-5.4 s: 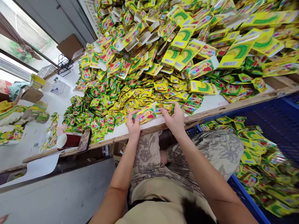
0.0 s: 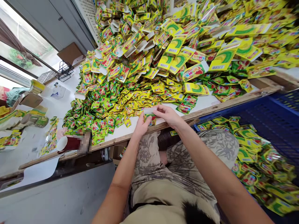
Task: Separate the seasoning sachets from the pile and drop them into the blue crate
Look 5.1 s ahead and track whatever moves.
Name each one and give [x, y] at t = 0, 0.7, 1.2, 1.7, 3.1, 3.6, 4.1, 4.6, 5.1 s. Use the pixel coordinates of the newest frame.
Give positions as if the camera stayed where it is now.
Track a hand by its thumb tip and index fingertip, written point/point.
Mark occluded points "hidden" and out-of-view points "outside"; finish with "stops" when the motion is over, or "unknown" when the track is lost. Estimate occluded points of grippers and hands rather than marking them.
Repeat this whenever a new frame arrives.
bunch of seasoning sachets: hidden hidden hidden hidden [173, 111] [150, 122] [151, 120] [151, 122] [150, 123]
left hand: [151, 115]/[151, 111] [147, 117]/[146, 115] [147, 113]/[145, 114] [147, 119]/[146, 114] [143, 124]/[139, 120] [145, 117]/[148, 118] [154, 123]/[150, 120] [152, 122]/[150, 118] [153, 126]/[153, 123]
right hand: [152, 111]/[152, 111] [149, 115]/[148, 115] [147, 112]/[148, 112] [150, 116]/[148, 114] [170, 112]/[172, 111] [152, 122]/[155, 121] [153, 121]/[159, 120] [153, 122]/[158, 121] [152, 123]/[153, 119]

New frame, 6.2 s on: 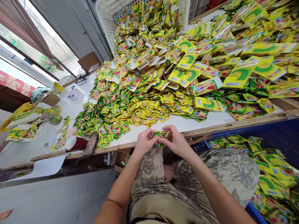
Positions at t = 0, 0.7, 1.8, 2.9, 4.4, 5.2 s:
yellow printed carton: [208, 105] [208, 105] [152, 131] [155, 134] stops
bunch of seasoning sachets: [161, 136] hidden [178, 135] [170, 126] [170, 132] hidden
left hand: [164, 138]/[158, 134] [165, 124]/[164, 122] [153, 130]/[155, 127] [157, 140]/[151, 128] [155, 136]/[150, 127] [154, 138]/[148, 129]

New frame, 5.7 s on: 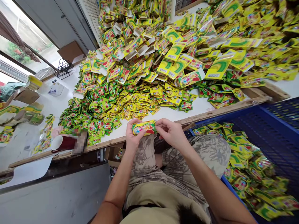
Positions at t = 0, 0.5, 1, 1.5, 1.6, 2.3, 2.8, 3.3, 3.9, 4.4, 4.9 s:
yellow printed carton: [143, 129] [145, 129] [143, 127] [144, 129] [143, 130] [147, 124] [150, 120] [146, 121] stops
left hand: [145, 130]/[137, 121] [147, 130]/[139, 121] [144, 129]/[136, 121] [145, 132]/[138, 123] [145, 132]/[138, 123] [149, 127]/[142, 119] [152, 122]/[149, 117] [143, 115]/[142, 114] [144, 117]/[142, 116] [146, 126]/[146, 119] [145, 122]/[145, 119]
right hand: [156, 126]/[156, 127] [156, 126]/[156, 128] [159, 124]/[157, 124] [156, 129]/[154, 126] [154, 131]/[153, 128] [154, 125]/[150, 121] [152, 113]/[153, 115] [146, 113]/[148, 114] [146, 115]/[147, 116] [150, 121]/[147, 119] [149, 119]/[146, 118]

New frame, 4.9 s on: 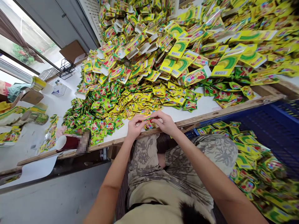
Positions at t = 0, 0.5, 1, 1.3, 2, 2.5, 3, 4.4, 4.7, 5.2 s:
bunch of seasoning sachets: hidden hidden [149, 112] [156, 117] [141, 125] [144, 129] [150, 127] [175, 118] [165, 117] [157, 119]
left hand: [147, 123]/[147, 120] [122, 123]/[119, 118] [135, 126]/[131, 121] [131, 126]/[126, 121] [143, 127]/[136, 120] [144, 131]/[143, 124] [152, 131]/[148, 128] [149, 126]/[148, 123] [152, 128]/[152, 124] [153, 127]/[151, 123]
right hand: [151, 120]/[148, 118] [234, 115]/[229, 112] [146, 111]/[151, 109] [156, 116]/[161, 111] [143, 127]/[150, 125] [144, 131]/[146, 121] [149, 133]/[147, 124] [167, 120]/[175, 114] [160, 119]/[165, 114] [154, 119]/[155, 116]

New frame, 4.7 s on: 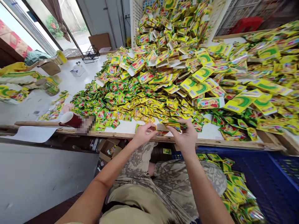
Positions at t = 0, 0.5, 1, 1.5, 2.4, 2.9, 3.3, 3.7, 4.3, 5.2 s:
yellow printed carton: [157, 129] [157, 131] [156, 129] [160, 128] [158, 129] [156, 128] [158, 131] [163, 123] [160, 124] [157, 124]
bunch of seasoning sachets: [175, 126] [166, 126] [163, 123] [166, 122] hidden hidden hidden hidden hidden hidden
left hand: [158, 132]/[158, 129] [158, 131]/[157, 128] [157, 129]/[156, 127] [160, 127]/[160, 124] [156, 121]/[155, 123] [154, 121]/[155, 123] [155, 122]/[155, 124] [166, 131]/[161, 125] [168, 129]/[163, 127] [165, 126]/[162, 122]
right hand: [169, 126]/[176, 124] [163, 125]/[165, 122] [164, 123]/[163, 120] [165, 122]/[166, 122] [167, 128]/[168, 133] [166, 126]/[165, 128] [167, 129]/[167, 130] [171, 123]/[168, 124] [162, 121]/[160, 125] [168, 116]/[166, 114]

